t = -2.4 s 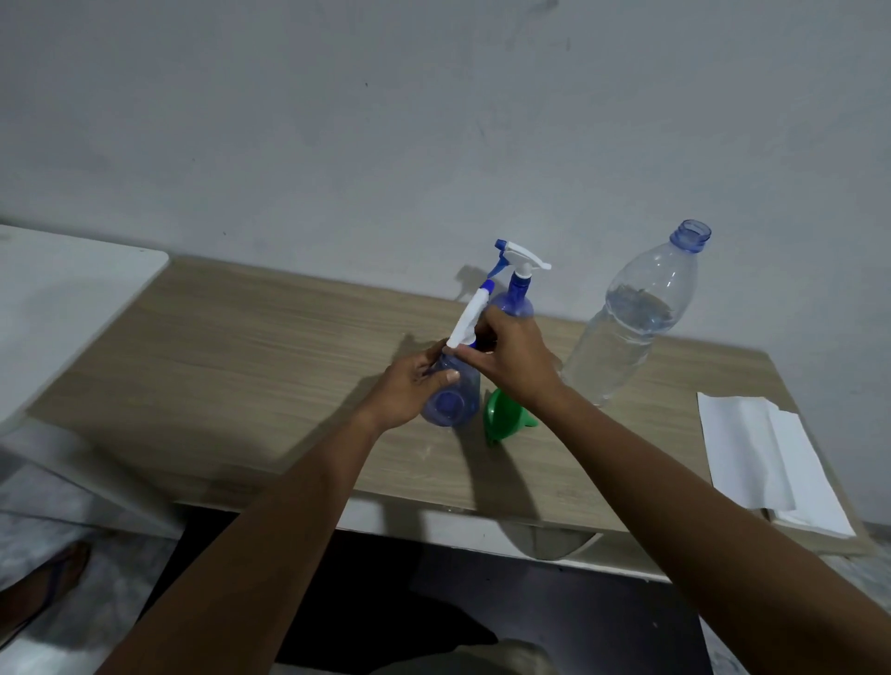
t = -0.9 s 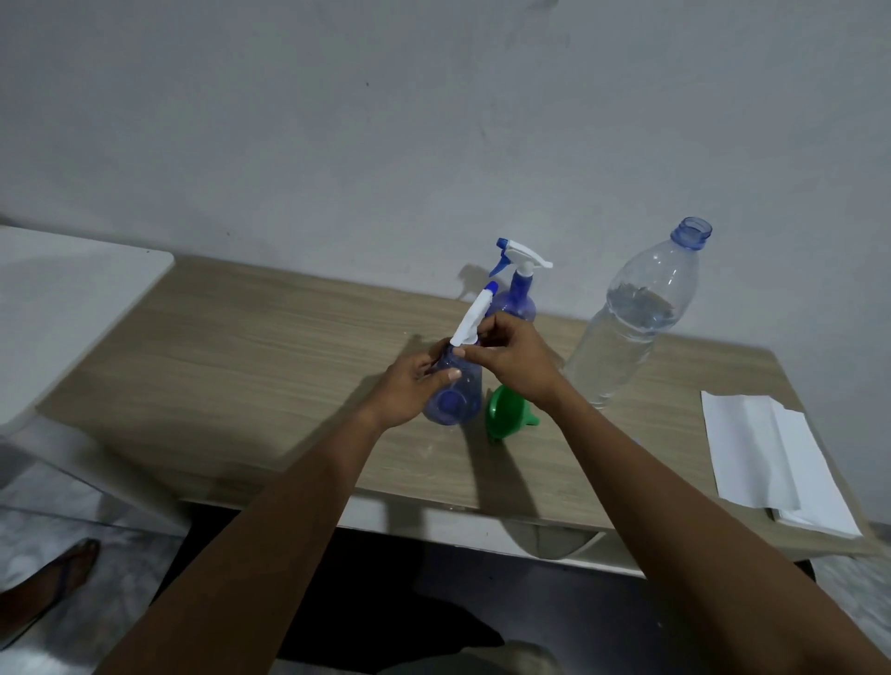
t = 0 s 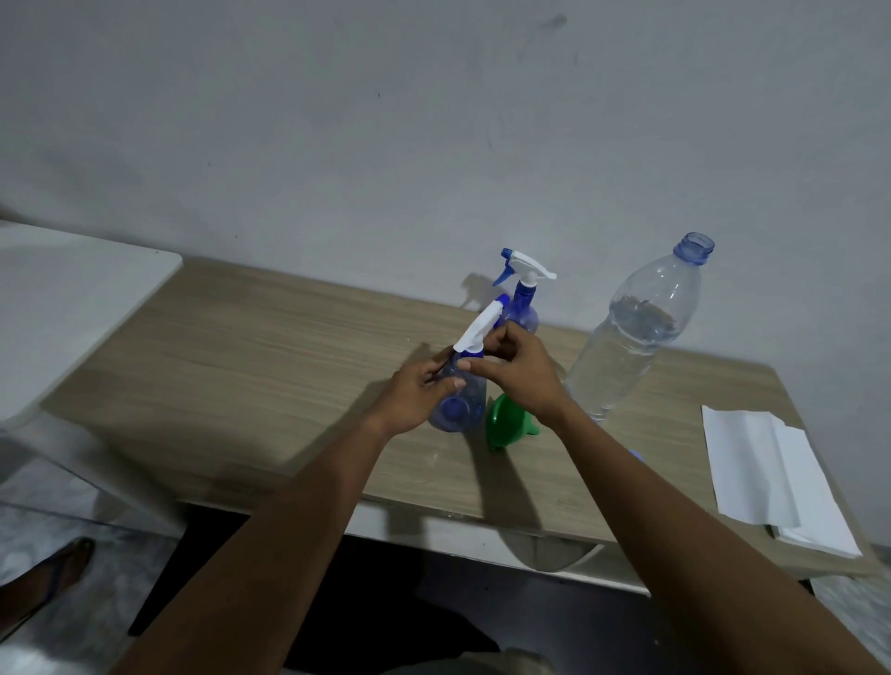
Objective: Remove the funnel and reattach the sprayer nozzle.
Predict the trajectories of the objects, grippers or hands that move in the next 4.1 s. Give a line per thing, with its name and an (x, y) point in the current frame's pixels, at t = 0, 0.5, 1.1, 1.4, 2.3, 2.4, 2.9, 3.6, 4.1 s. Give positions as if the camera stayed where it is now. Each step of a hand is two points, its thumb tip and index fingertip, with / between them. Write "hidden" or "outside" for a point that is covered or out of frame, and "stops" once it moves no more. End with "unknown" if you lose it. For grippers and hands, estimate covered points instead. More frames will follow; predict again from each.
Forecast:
tall blue spray bottle: (459, 397) (462, 398) (463, 398) (464, 399) (424, 507) stops
left hand: (456, 384)/(461, 353) (460, 383)/(464, 349) (462, 384)/(465, 355) (464, 384)/(465, 352) (439, 461)/(429, 460) (437, 462)/(427, 463) (437, 469)/(427, 471) (437, 461)/(427, 466) (437, 461)/(427, 466)
right hand: (463, 363)/(479, 351) (465, 359)/(475, 346) (480, 361)/(474, 346) (474, 362)/(486, 347) (424, 410)/(427, 418) (423, 413)/(428, 422) stops

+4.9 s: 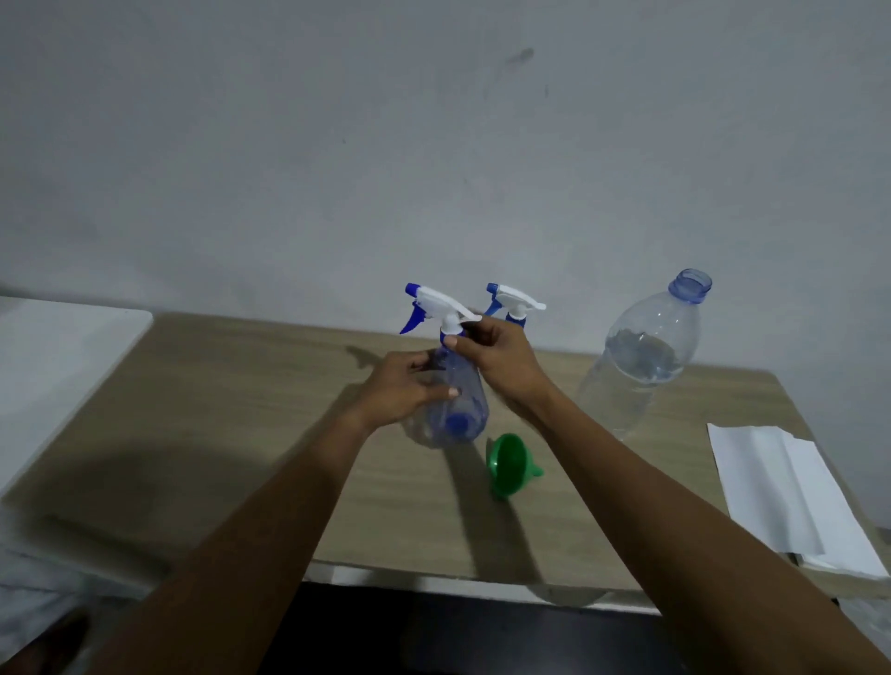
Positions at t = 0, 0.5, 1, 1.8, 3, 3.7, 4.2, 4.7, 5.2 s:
tall blue spray bottle: (455, 397) (440, 343) (445, 342) (444, 349) stops
round blue spray bottle: (515, 324) (492, 357) (502, 367) (445, 543) (444, 544) stops
white and blue sprayer nozzle: (514, 299) (502, 310) (511, 314) (440, 477) (435, 489) (440, 485) (435, 494) (436, 500) (435, 492)
left hand: (458, 393)/(452, 362) (456, 351)/(442, 327) (457, 354)/(418, 322) (430, 534)/(428, 499) (427, 531)/(430, 495) (429, 534)/(434, 498) (441, 543)/(437, 499) (441, 545)/(439, 504) (436, 539)/(438, 503)
right hand: (449, 342)/(448, 335) (499, 337)/(519, 324) (508, 340)/(521, 331) (437, 506)/(446, 488) (436, 512)/(440, 490) (445, 518)/(453, 499) (436, 525)/(452, 490) (438, 531)/(441, 491) (452, 514)/(443, 491)

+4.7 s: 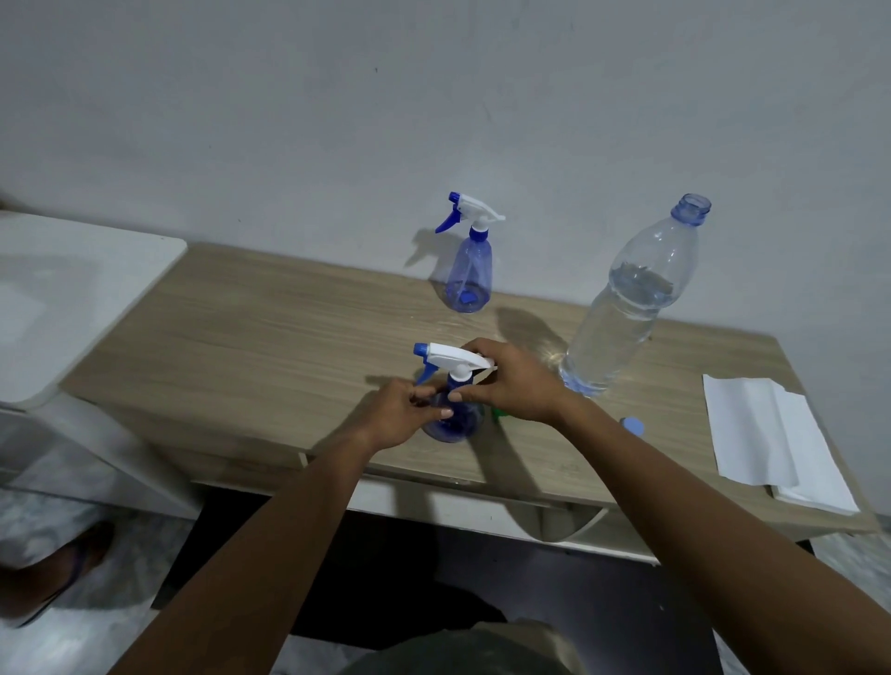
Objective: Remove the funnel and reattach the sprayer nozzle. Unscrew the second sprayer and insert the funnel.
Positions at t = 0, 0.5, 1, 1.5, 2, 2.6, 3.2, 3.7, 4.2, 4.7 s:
round blue spray bottle: (454, 418) (454, 417) (454, 416) (454, 415) (455, 402) (456, 397) (456, 396) (457, 394) (468, 401) (470, 405)
white and blue sprayer nozzle: (454, 360) (454, 359) (448, 356) (455, 351) (493, 212) (482, 331) (473, 343) (473, 335) stops
green funnel: (497, 413) (497, 413) (497, 413) (497, 413) (497, 413) (497, 413) (497, 413) (513, 399) (517, 351) (495, 333)
left hand: (453, 414)/(454, 390) (449, 415)/(453, 390) (453, 415)/(457, 389) (445, 416)/(453, 391) (455, 400)/(456, 382) (445, 401)/(452, 380) (444, 404)/(451, 384) (459, 395)/(454, 367) (465, 400)/(469, 391) (470, 399)/(469, 395)
right hand: (452, 394)/(458, 367) (465, 386)/(459, 370) (452, 386)/(468, 375) (460, 381)/(455, 371) (490, 259)/(491, 242) (490, 351)/(493, 336) (498, 359)/(500, 348) (498, 429)/(524, 357) (509, 381)/(529, 332) (494, 365)/(500, 321)

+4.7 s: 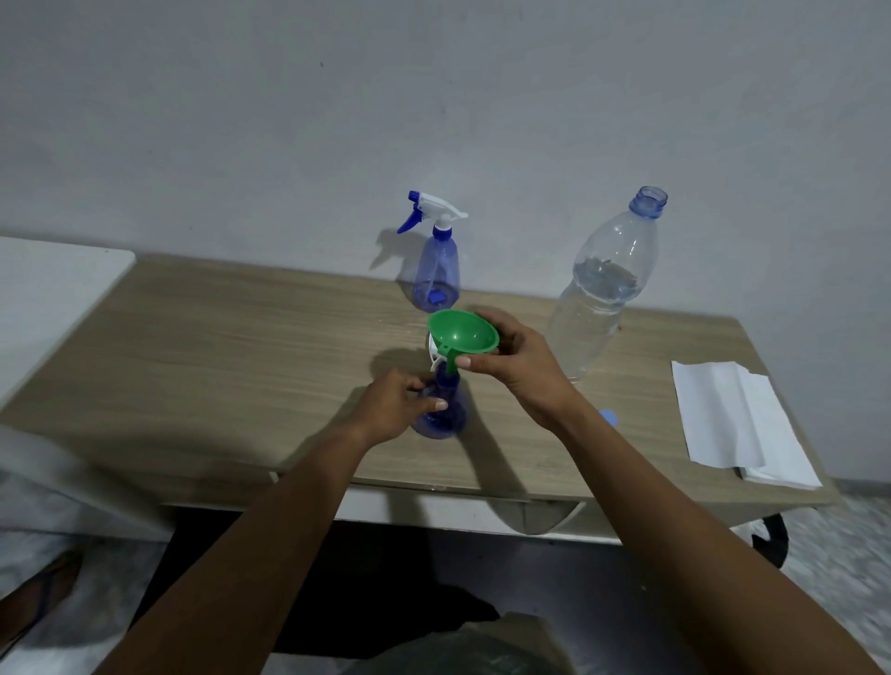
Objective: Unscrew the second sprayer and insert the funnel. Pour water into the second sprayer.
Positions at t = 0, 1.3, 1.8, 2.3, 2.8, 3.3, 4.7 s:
round blue spray bottle: (441, 411) (487, 402) stops
green funnel: (462, 335) (487, 350) stops
large clear water bottle: (603, 285) (597, 286) (621, 311) (622, 388) (626, 436) (633, 440) (655, 449)
left hand: (441, 404)/(440, 400) (482, 401)/(479, 380) (482, 402)/(474, 381) (476, 401)/(468, 383) (475, 404)/(465, 381) (474, 400)/(459, 384) (468, 400)/(465, 380)
right hand: (462, 370)/(465, 324) (566, 293)/(635, 240) (593, 313)/(658, 257) (591, 383)/(613, 300) (589, 420)/(578, 348) (589, 425)/(564, 356) (600, 432)/(570, 375)

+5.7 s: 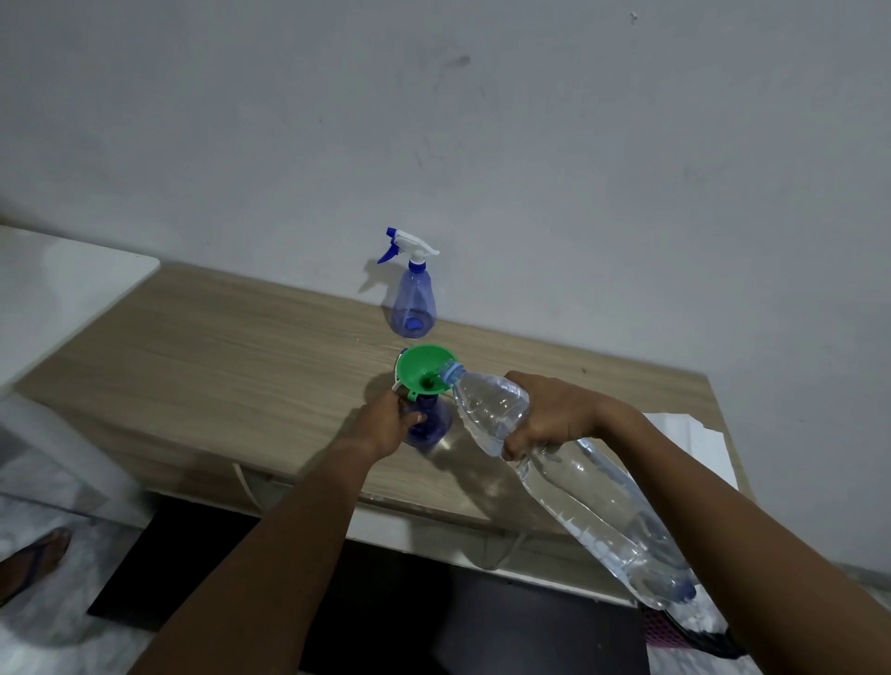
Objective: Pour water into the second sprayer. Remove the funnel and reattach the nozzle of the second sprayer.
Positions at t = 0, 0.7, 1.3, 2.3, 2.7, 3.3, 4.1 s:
round blue spray bottle: (427, 420) (427, 421) (427, 420) (426, 423) (418, 442) (411, 431) (406, 423)
green funnel: (425, 370) (425, 370) (425, 370) (425, 370) (424, 385) (465, 368) (463, 419)
large clear water bottle: (568, 480) (569, 481) (545, 412) (556, 319) stops
left hand: (416, 419)/(418, 399) (418, 418)/(415, 398) (423, 419)/(417, 406) (423, 419)/(422, 411) (409, 433)/(419, 427) (409, 429)/(417, 409) (405, 419)/(407, 393)
right hand: (504, 457)/(496, 408) (507, 456)/(498, 408) (513, 401)/(519, 337) (519, 366)/(570, 346) (415, 426)/(438, 371) (459, 402)/(483, 361) (463, 444)/(495, 381)

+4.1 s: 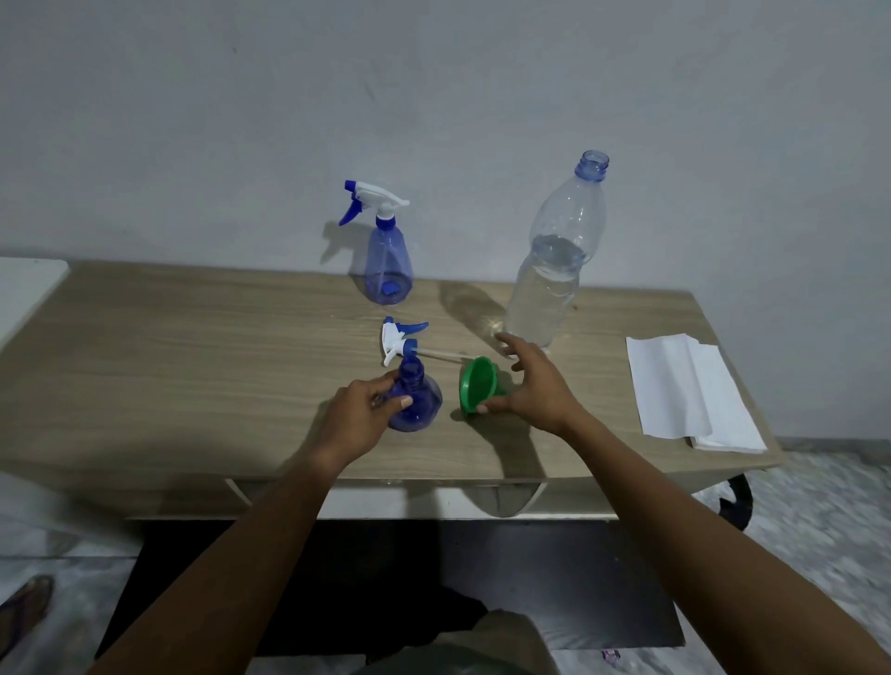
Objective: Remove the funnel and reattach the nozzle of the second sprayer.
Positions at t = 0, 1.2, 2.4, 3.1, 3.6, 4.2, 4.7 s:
round blue spray bottle: (412, 399) (379, 392) (389, 396) stops
white and blue sprayer nozzle: (395, 340) (370, 267) (377, 326) (381, 333) stops
green funnel: (479, 385) (463, 370) stops
left hand: (412, 396)/(406, 367) (373, 392)/(368, 367) (382, 393)/(386, 377) (381, 390)/(384, 366) (382, 395)/(379, 399) (382, 391)/(384, 375) (381, 390)/(376, 393)
right hand: (477, 409)/(497, 336) (387, 291)/(383, 272) (391, 354)/(382, 336) (390, 366)/(379, 344) (363, 372)/(387, 353) (388, 369)/(387, 353) (395, 368)/(392, 342)

